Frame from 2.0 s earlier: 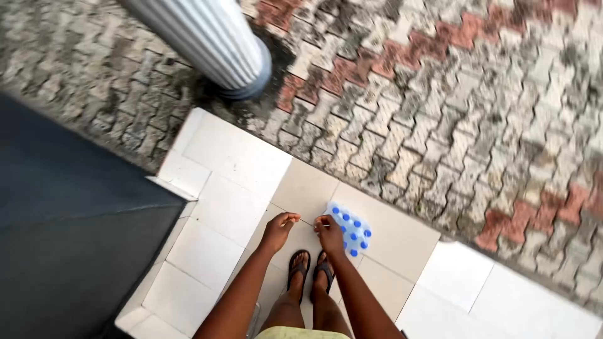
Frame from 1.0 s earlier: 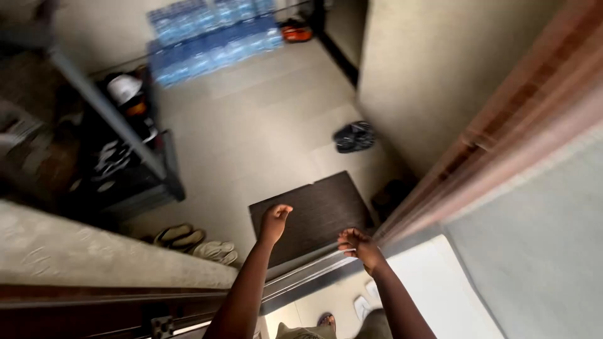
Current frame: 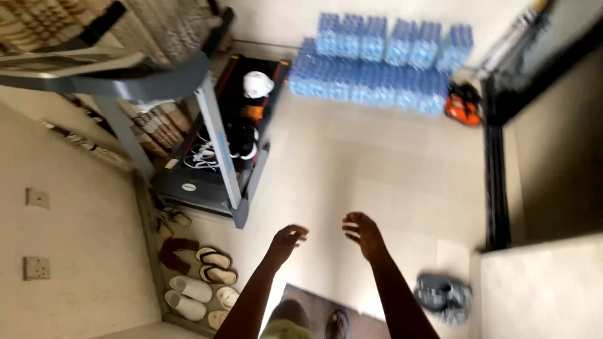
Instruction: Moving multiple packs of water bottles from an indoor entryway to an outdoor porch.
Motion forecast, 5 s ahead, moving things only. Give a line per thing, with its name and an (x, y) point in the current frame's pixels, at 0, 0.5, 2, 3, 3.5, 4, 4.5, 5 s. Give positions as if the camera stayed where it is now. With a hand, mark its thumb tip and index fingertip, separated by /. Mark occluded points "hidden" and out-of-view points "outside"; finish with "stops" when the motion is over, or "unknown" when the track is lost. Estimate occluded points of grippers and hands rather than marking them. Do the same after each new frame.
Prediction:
shrink-wrapped pack of blue-capped water bottles: (328, 34) (328, 34) (328, 34) (321, 46) (315, 62) (333, 42) (365, 29) (375, 93)
left hand: (302, 229)/(306, 231) (254, 149)/(259, 153) (313, 34)/(313, 37) (307, 51)/(311, 57) (295, 59)/(302, 66) (323, 31)/(327, 27) (372, 1)/(362, 10) (413, 62)/(396, 63)
right hand: (359, 213)/(351, 215) (339, 104)/(334, 108) (325, 13)/(330, 13) (323, 27)/(330, 32) (324, 50)/(327, 60) (354, 37)/(345, 46) (382, 33)/(375, 44) (370, 114)/(367, 118)

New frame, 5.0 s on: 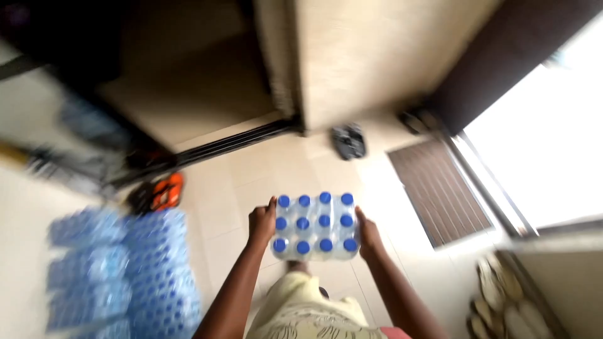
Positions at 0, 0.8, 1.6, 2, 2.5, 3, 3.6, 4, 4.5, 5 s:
shrink-wrapped pack of blue-capped water bottles: (316, 226) (557, 140) outside outside outside outside (594, 148) (588, 150) (588, 150) hidden
left hand: (275, 196)/(273, 220) (553, 99)/(528, 111) outside outside outside outside (596, 130)/(587, 132) outside outside outside/(602, 77)
right hand: (359, 208)/(347, 218) outside/(580, 164) outside outside outside outside outside outside outside outside

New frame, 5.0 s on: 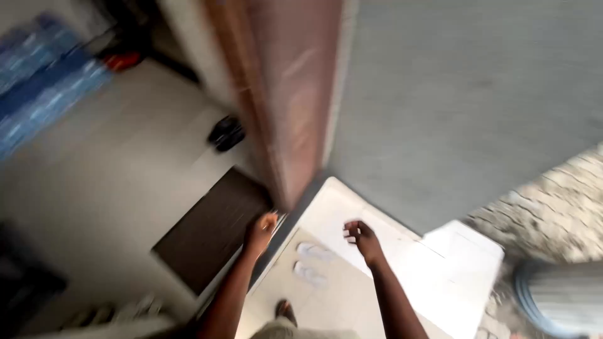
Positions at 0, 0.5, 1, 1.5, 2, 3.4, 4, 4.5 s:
left hand: (275, 229)/(275, 227) (142, 197)/(147, 194) (50, 102)/(56, 101) outside outside outside outside outside
right hand: (349, 229)/(345, 230) (191, 167)/(190, 171) (79, 73)/(79, 78) outside outside outside outside outside

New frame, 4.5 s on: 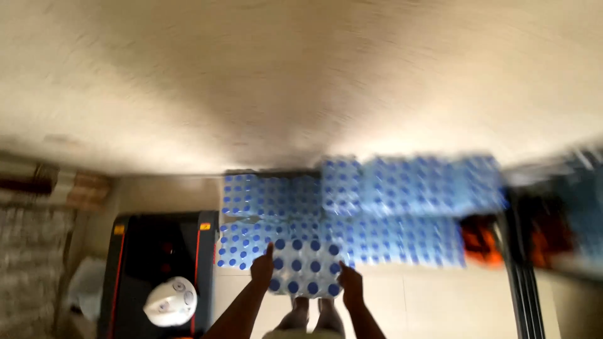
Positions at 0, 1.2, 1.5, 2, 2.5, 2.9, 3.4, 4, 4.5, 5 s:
shrink-wrapped pack of blue-capped water bottles: (305, 266) outside outside outside outside outside outside outside outside outside
left hand: (273, 252)/(269, 240) outside outside outside outside outside outside outside outside outside
right hand: (343, 268)/(339, 261) outside outside outside outside outside outside outside outside outside

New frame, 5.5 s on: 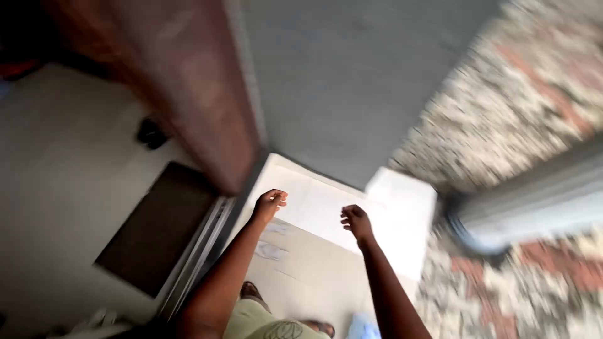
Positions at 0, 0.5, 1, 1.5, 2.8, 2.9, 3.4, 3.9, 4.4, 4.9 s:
left hand: (283, 193)/(287, 195) (66, 223)/(73, 220) outside outside outside outside outside outside outside outside
right hand: (345, 207)/(343, 210) (145, 186)/(144, 189) outside outside outside outside outside outside outside outside

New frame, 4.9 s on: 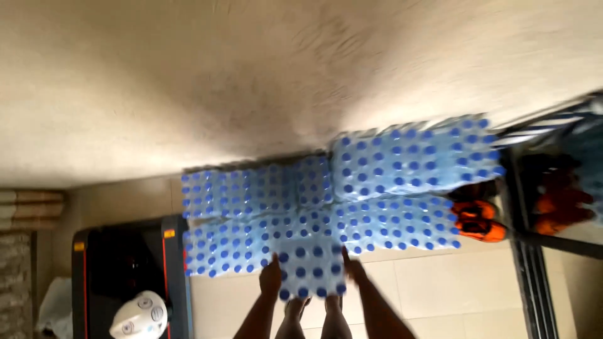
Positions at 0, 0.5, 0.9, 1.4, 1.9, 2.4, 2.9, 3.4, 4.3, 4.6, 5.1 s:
shrink-wrapped pack of blue-capped water bottles: (310, 268) outside outside outside outside outside outside outside outside outside outside
left hand: (277, 260)/(274, 245) (381, 317)/(369, 313) outside outside outside outside outside outside outside outside outside
right hand: (340, 254)/(343, 243) outside outside outside outside outside outside outside outside outside outside

